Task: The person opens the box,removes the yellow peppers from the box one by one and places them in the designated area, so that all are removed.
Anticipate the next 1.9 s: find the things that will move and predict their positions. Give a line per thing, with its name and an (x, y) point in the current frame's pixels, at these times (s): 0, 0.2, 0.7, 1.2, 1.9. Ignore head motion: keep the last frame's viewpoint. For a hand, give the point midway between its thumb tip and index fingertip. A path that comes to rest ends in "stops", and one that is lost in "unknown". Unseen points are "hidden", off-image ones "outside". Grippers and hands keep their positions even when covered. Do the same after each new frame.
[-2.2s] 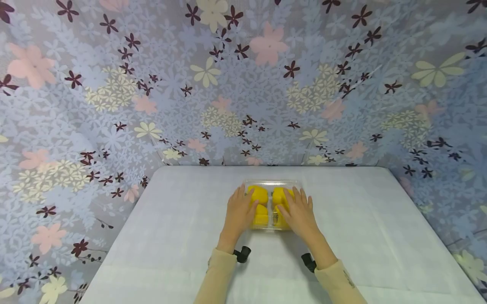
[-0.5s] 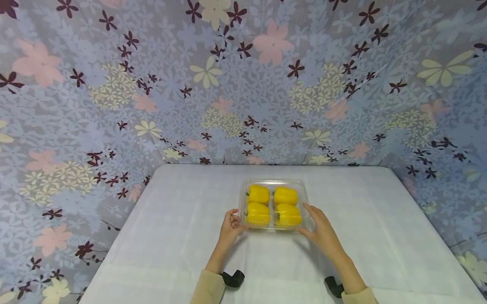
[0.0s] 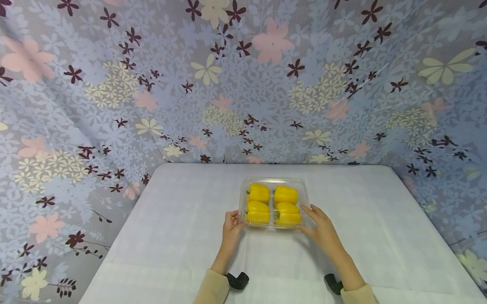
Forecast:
clear plastic clamshell box: (272, 204) (272, 204) (271, 204) (270, 202) (267, 183)
left hand: (249, 216) (249, 216) (247, 216) (245, 202) (244, 186)
right hand: (305, 215) (305, 215) (303, 215) (305, 203) (301, 148)

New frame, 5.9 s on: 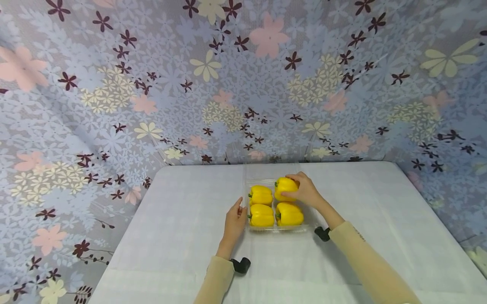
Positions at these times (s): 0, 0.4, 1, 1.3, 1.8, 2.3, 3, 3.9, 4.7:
yellow bell pepper: (287, 189) (310, 181) (325, 196) stops
yellow bell pepper: (290, 215) (290, 215) (290, 215) (290, 215) (290, 215) (290, 215) (290, 215) (289, 215) (307, 196)
right hand: (289, 184) (313, 176) (327, 189) (325, 192) (325, 191) (315, 186) (287, 210) (288, 210) (308, 191)

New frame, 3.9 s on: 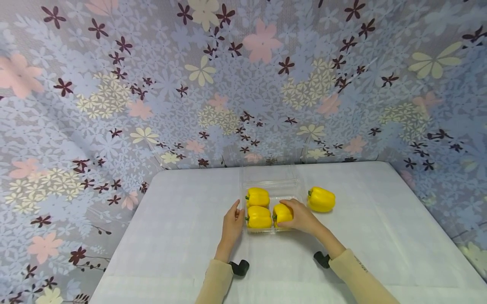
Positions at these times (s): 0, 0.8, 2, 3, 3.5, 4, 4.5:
yellow bell pepper: (285, 216) (302, 197) (350, 203) stops
right hand: (284, 211) (304, 192) (351, 194) (337, 185) (268, 211) (257, 213) (258, 213)

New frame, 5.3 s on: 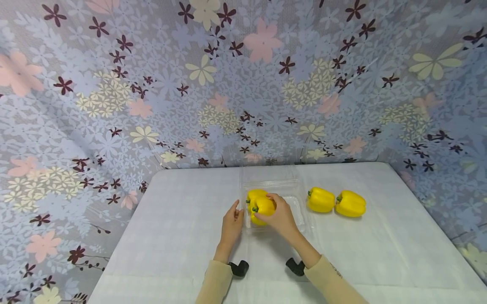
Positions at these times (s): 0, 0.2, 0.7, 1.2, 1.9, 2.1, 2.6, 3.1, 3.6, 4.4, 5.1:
yellow bell pepper: (263, 211) (276, 207) (324, 210) (333, 225) stops
yellow bell pepper: (256, 199) (256, 199) (256, 199) (256, 199) (256, 199) (256, 199) (256, 199) (257, 203) (258, 203) (302, 196) (371, 222)
right hand: (267, 204) (279, 200) (327, 202) (337, 217) (333, 216) (329, 205) (266, 198) (260, 200) (259, 201) (305, 192) (372, 215)

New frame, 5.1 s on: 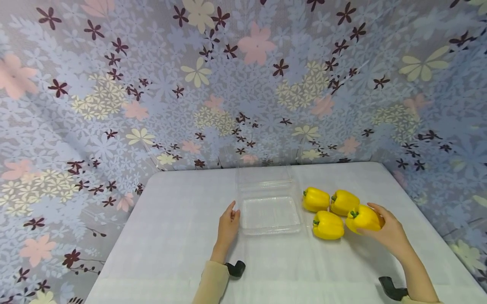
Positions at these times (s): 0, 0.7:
yellow bell pepper: (364, 220) (357, 230)
right hand: (365, 214) (359, 227)

